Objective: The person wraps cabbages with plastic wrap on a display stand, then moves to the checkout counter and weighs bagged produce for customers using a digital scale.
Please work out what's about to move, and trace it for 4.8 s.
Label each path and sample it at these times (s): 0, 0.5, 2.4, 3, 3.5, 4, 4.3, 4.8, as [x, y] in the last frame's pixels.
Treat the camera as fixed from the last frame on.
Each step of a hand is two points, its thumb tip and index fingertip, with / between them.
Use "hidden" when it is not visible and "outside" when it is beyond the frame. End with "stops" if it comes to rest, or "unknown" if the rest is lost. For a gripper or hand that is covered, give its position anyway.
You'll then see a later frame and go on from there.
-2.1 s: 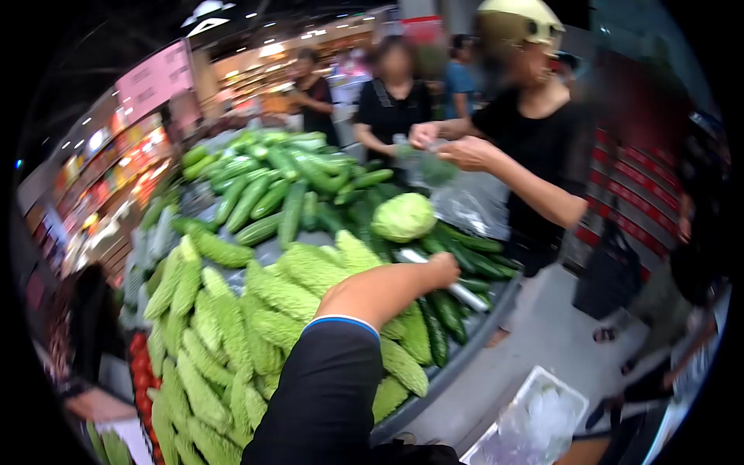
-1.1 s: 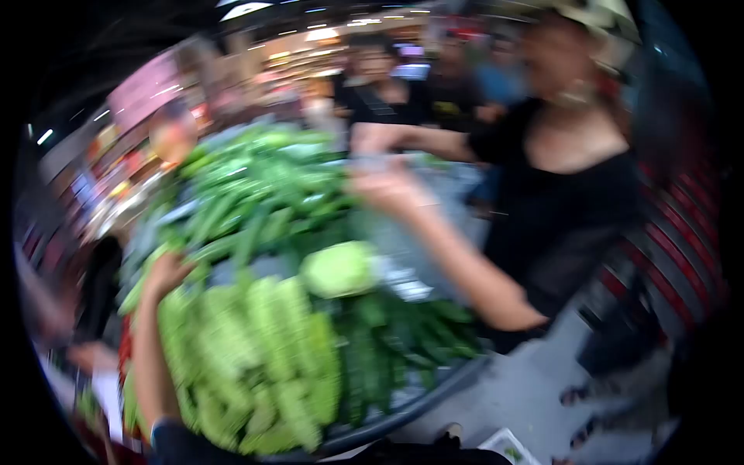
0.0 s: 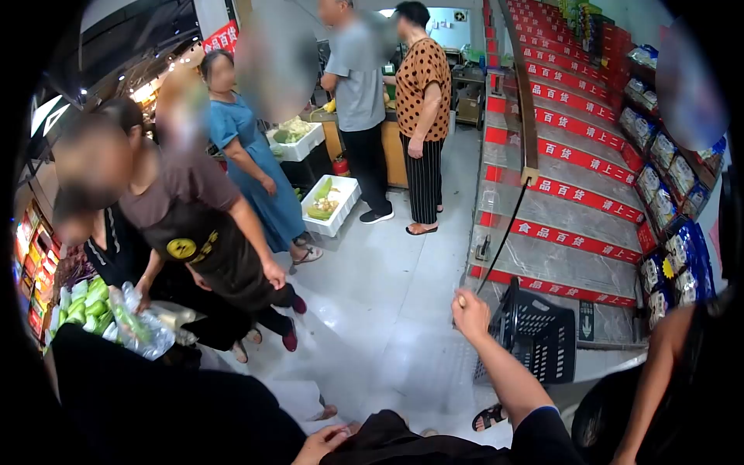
knife with wooden handle: [462, 291] [468, 136] hidden [434, 67] [417, 65] [407, 68] [406, 72] [398, 76]
left hand: [344, 434]/[345, 427] [415, 117]/[418, 118] unknown
right hand: [457, 300]/[459, 293] [468, 148]/[469, 144] unknown

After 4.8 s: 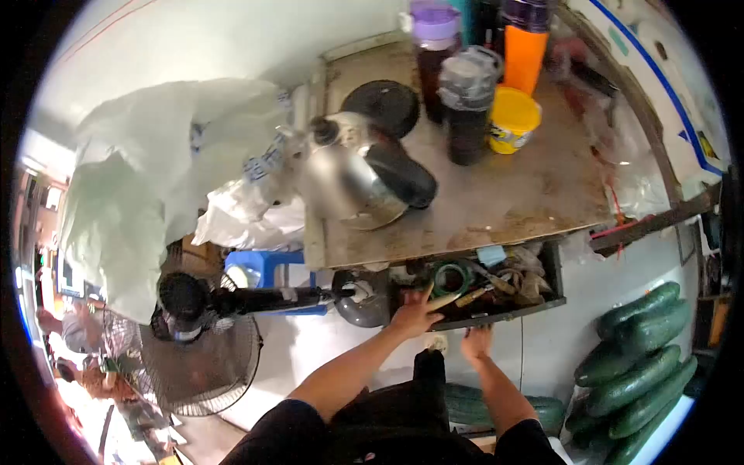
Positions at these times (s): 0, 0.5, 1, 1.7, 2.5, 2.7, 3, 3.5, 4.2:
dark table drawer: [479, 291] [470, 255] hidden hidden hidden hidden hidden hidden hidden
left hand: [437, 318]/[429, 293] [286, 418]/[285, 408] [190, 410]/[193, 406] [100, 334]/[95, 332] [83, 299]/[80, 299] [86, 307]/[85, 307] [92, 302]/[90, 303] [97, 300]/[99, 300] [114, 324]/[115, 325]
right hand: [467, 327]/[472, 326] [449, 304]/[454, 295] [259, 373]/[267, 369] [133, 296]/[136, 292] [122, 242]/[117, 236] [124, 244]/[119, 237] [128, 246]/[128, 242] [98, 286]/[97, 281] [120, 327]/[121, 327]

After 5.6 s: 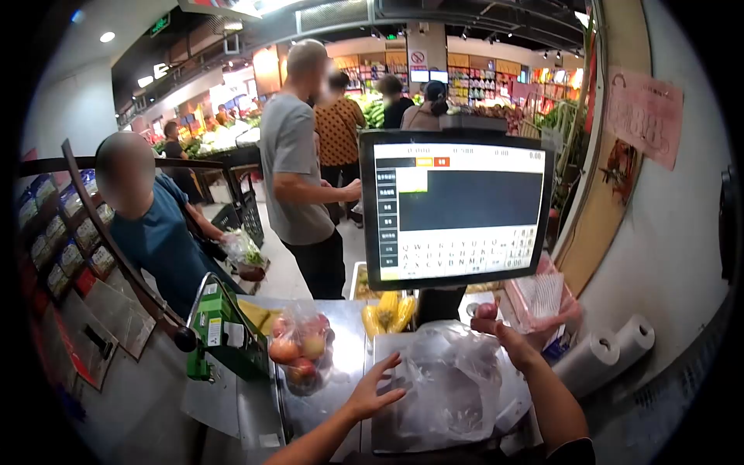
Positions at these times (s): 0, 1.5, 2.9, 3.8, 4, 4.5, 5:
bag of purple onions: [448, 386] [448, 386] [316, 442] [199, 374] [202, 366] [199, 365] [221, 375]
bag of red apples: [299, 345] [299, 345] [299, 345] [299, 345] [299, 345] [298, 349] [304, 367]
bag sealer lever with black knob: [185, 339] [185, 339] [185, 339] [188, 378] [209, 422] [187, 339] [187, 339]
left hand: [404, 393]/[395, 355] [404, 409]/[409, 346] [320, 433]/[330, 413] [185, 351]/[178, 343] [185, 349]/[180, 345] [190, 345]/[185, 346] [199, 346]/[193, 341]
right hand: [491, 327]/[476, 321] [526, 416]/[520, 408] [307, 412]/[312, 379] [218, 416]/[221, 407] [259, 431]/[248, 415] [299, 314]/[304, 319] [308, 338]/[301, 326]

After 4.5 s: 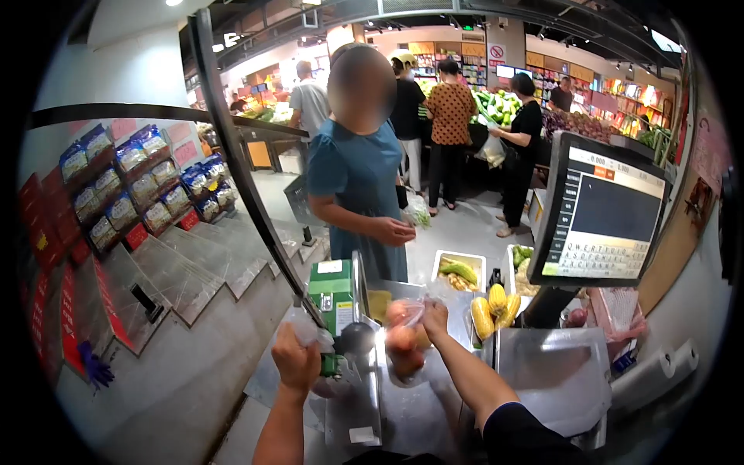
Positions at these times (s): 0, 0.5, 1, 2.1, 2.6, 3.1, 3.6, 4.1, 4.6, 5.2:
bag of purple onions: [325, 360] [350, 369] [436, 352] [489, 280] [489, 280] [489, 280] [489, 280] [489, 280] [489, 280] hidden
bag of red apples: [407, 337] [474, 362] [569, 391] [591, 386] [588, 392] [588, 392] [588, 392] [588, 392] [586, 402] [428, 408]
left hand: [313, 335]/[303, 335] [327, 336]/[318, 330] [417, 313]/[409, 309] [573, 410]/[599, 381] [610, 259]/[616, 211] [619, 334]/[632, 303] [611, 369]/[624, 314] [598, 384]/[626, 329] [620, 368]/[616, 373] [457, 372]/[444, 364]
right hand: [419, 301]/[420, 306] [491, 330]/[488, 317] [594, 347]/[596, 339] [610, 392]/[614, 377] [634, 398]/[629, 390] [592, 419]/[598, 405] [584, 436]/[601, 409] [582, 438]/[604, 413] [603, 421]/[615, 410] [425, 378]/[425, 367]

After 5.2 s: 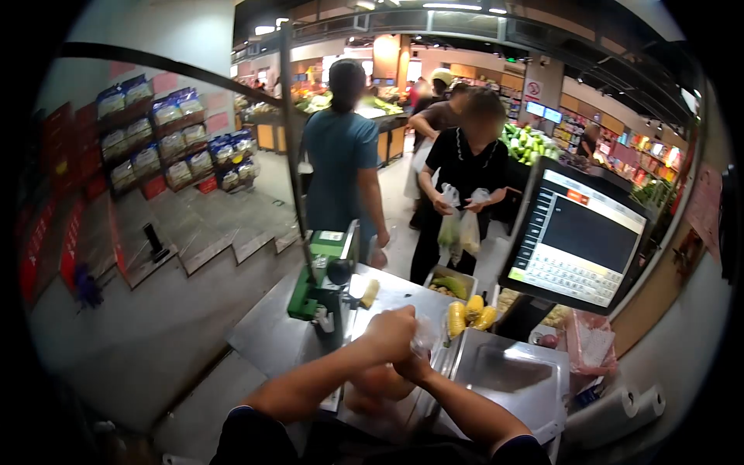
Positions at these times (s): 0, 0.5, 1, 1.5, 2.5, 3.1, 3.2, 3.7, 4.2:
bag of red apples: [386, 378] [323, 342] [316, 345] [338, 349] [406, 331] [415, 335] [417, 333] [412, 336] [408, 335]
bag of green gourds: [449, 227] [449, 227] [449, 227] [400, 313] [524, 354] [524, 369] [524, 370] [515, 372] [515, 372]
bag sealer lever with black knob: [338, 271] [338, 271] [328, 385] [338, 270] stops
left hand: [415, 336]/[405, 327] [308, 283]/[312, 280] [305, 292]/[299, 290] [357, 315]/[351, 309] [408, 280]/[404, 281] [415, 331]/[412, 316] [418, 345]/[420, 325] [417, 365]/[420, 326] [399, 374]/[421, 358]
right hand: [390, 350]/[392, 340] [347, 331]/[367, 308] [330, 421]/[308, 410] [397, 299]/[431, 281] [547, 328]/[540, 331] [499, 410]/[496, 378] [500, 411]/[497, 376] [544, 246]/[565, 219] [578, 413]/[559, 410]

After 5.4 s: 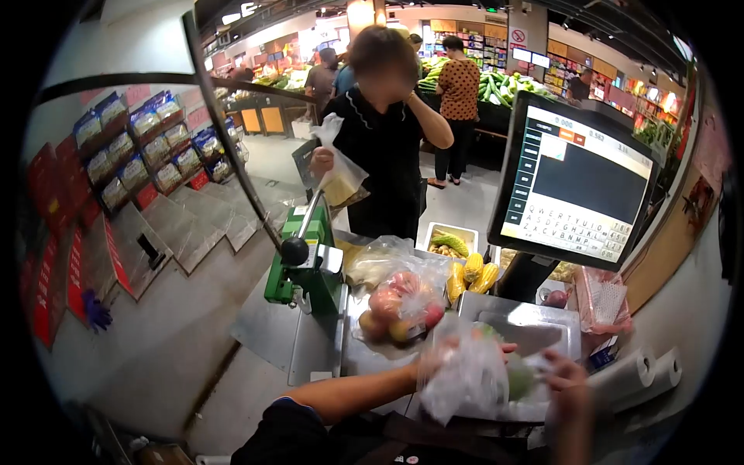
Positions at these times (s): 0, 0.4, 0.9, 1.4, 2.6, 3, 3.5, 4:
bag of green gourds: [488, 372] [354, 372] [297, 325] [311, 305] [386, 276] [393, 245] hidden hidden
bag of pale bamboo shoots: [374, 263] [374, 263] [374, 263] [385, 266] [533, 373] [530, 370] stops
bag sealer lever with black knob: [294, 250] [294, 250] [301, 366] [295, 252] stops
left hand: [474, 360]/[489, 355] [372, 320]/[373, 305] [275, 268]/[268, 258] [279, 272]/[269, 257] [382, 219]/[367, 204] [386, 207]/[380, 198] [406, 266]/[410, 250] [400, 296]/[423, 249]
right hand: [544, 383]/[545, 368] [363, 341]/[368, 314] [310, 383]/[296, 368] [408, 259]/[418, 252] [557, 324]/[566, 325] [566, 294]/[564, 297] [543, 185]/[566, 160] [589, 385]/[588, 377]

